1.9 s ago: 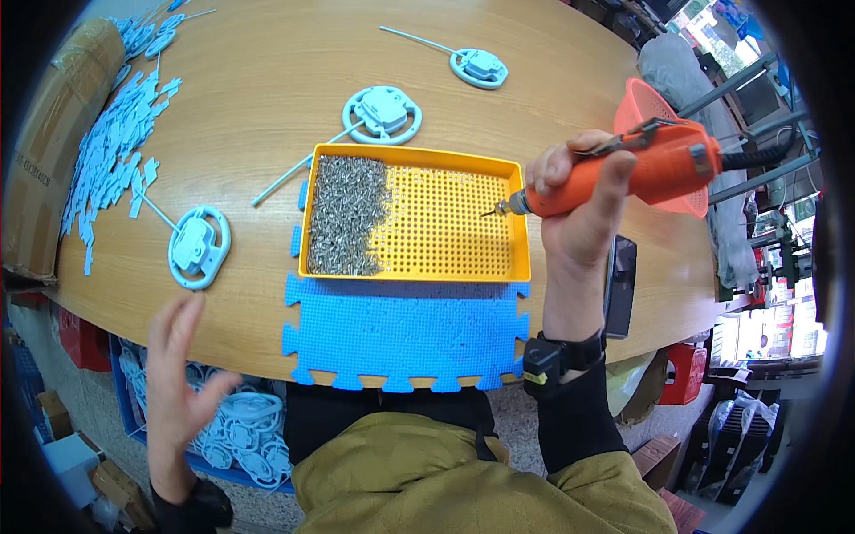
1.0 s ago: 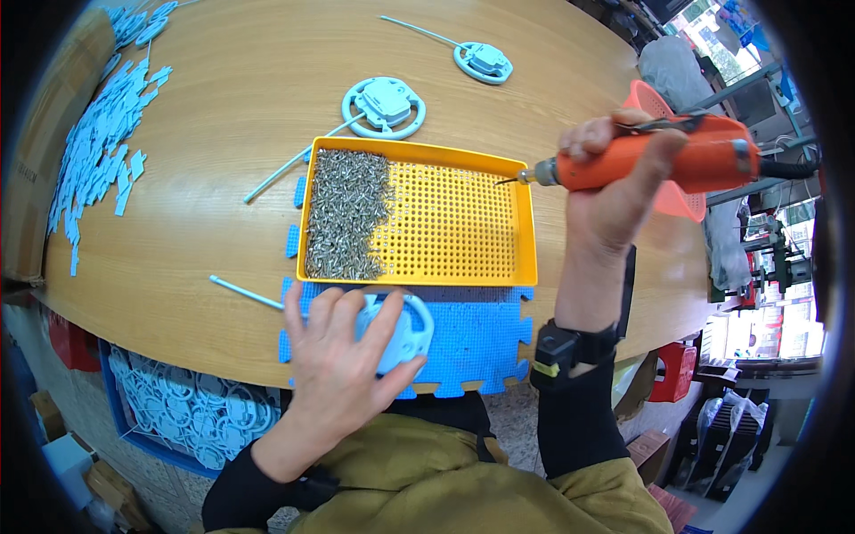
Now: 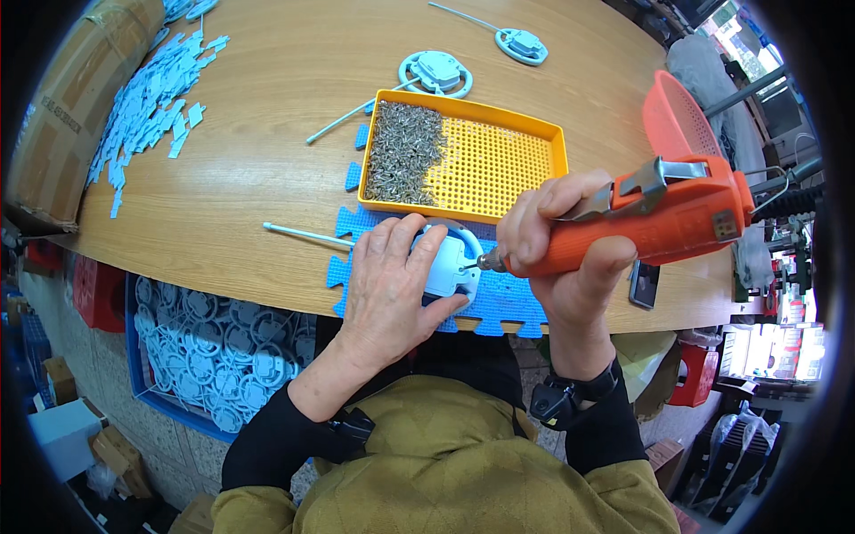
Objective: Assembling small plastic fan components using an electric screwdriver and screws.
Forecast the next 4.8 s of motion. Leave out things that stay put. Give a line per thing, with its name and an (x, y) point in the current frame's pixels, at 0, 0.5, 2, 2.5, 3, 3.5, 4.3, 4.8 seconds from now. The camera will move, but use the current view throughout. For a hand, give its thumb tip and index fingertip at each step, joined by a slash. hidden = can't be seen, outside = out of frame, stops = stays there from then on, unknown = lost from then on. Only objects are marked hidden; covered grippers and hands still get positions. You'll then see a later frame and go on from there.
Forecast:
orange electric screwdriver: (631, 224) (623, 218) (716, 328) (658, 260) (635, 233) (643, 226) (696, 286) (656, 244)
left hand: (455, 300)/(443, 232) (456, 298)/(446, 229) (483, 301)/(486, 303) (455, 300)/(436, 233) (456, 299)/(433, 237) (461, 302)/(442, 243) (467, 324)/(464, 316) (467, 290)/(462, 248)
right hand: (629, 262)/(552, 192) (616, 266)/(545, 202) (750, 352)/(715, 282) (657, 314)/(575, 208) (608, 279)/(544, 204) (649, 256)/(565, 190) (758, 338)/(675, 254) (690, 315)/(578, 218)

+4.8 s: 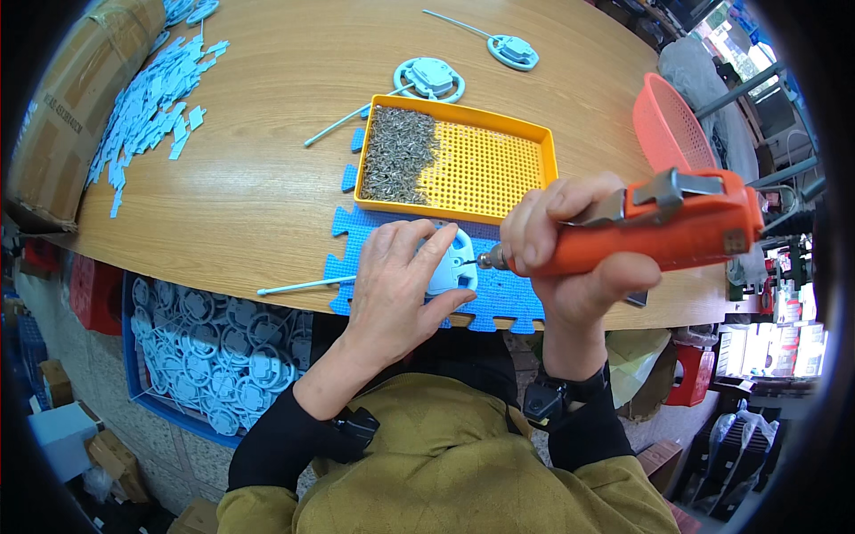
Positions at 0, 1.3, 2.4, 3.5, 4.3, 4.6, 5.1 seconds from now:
orange electric screwdriver: (639, 230) (640, 115) (658, 183) (610, 219) (643, 234) (628, 203) (706, 216)
light blue plastic wheel with rod: (429, 80) (429, 80) (439, 265) (436, 273) hidden hidden hidden
left hand: (461, 286)/(455, 244) (361, 167)/(355, 125) (430, 303)/(440, 247) (448, 307)/(446, 252) (263, 348)/(233, 319) (279, 364)/(265, 334) (466, 141)/(468, 123)
right hand: (675, 295)/(563, 208) (640, 107)/(600, 96) (712, 223)/(616, 147) (623, 264)/(530, 204) (692, 238)/(609, 202) (580, 236)/(514, 185) (698, 231)/(658, 194)

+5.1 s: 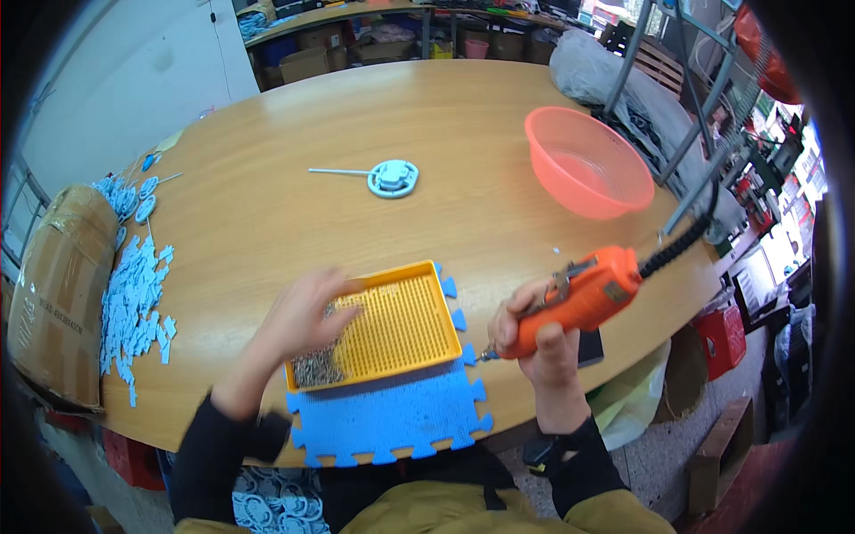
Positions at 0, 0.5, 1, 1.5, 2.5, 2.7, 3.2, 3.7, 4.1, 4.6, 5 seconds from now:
orange electric screwdriver: (574, 302) (511, 188) (443, 230) (445, 226) (422, 391) (408, 385) outside (438, 416) (494, 342) (535, 278) (554, 245)
light blue plastic wheel with rod: (393, 178) (374, 187) (311, 420) (365, 412) (370, 419) (372, 412) (294, 514) hidden hidden hidden hidden
left hand: (354, 314)/(353, 296) (372, 198)/(367, 167) (327, 458)/(301, 396) (390, 443)/(359, 399) (396, 435)/(363, 397) (397, 429)/(363, 391) (320, 517)/(282, 489) (319, 490)/(286, 473) (303, 508)/(274, 490) (244, 469)/(196, 460) (220, 391)/(189, 376)
right hand: (552, 339)/(517, 303) (503, 261)/(454, 244) (412, 243)/(407, 229) (423, 235)/(417, 225) (395, 434)/(382, 373) (376, 423)/(373, 373) (159, 453)/(155, 433) (350, 445)/(337, 413) (362, 395)/(346, 353) (455, 361)/(451, 313) (536, 344)/(546, 303)

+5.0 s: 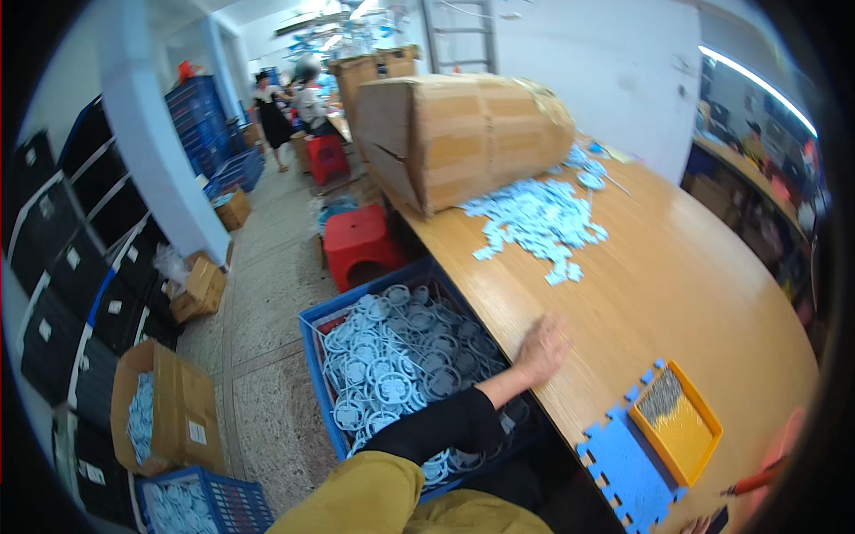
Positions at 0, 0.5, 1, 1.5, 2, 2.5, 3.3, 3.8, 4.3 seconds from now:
left hand: (569, 348)/(564, 316) (561, 361)/(558, 337) stops
right hand: (694, 525)/(713, 513) (654, 530)/(680, 507) (656, 525)/(680, 503) (653, 526)/(677, 502) outside/(676, 505) outside/(670, 506) outside/(670, 500) outside/(661, 520) outside/(651, 521)

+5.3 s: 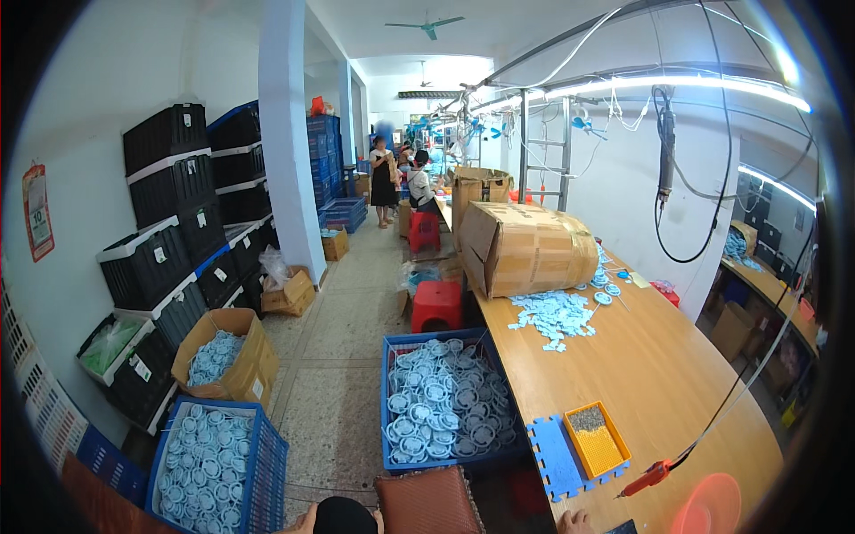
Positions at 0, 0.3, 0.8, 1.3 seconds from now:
left hand: outside/(316, 496) outside/(338, 492) (302, 533)/(326, 502) outside/(322, 514)

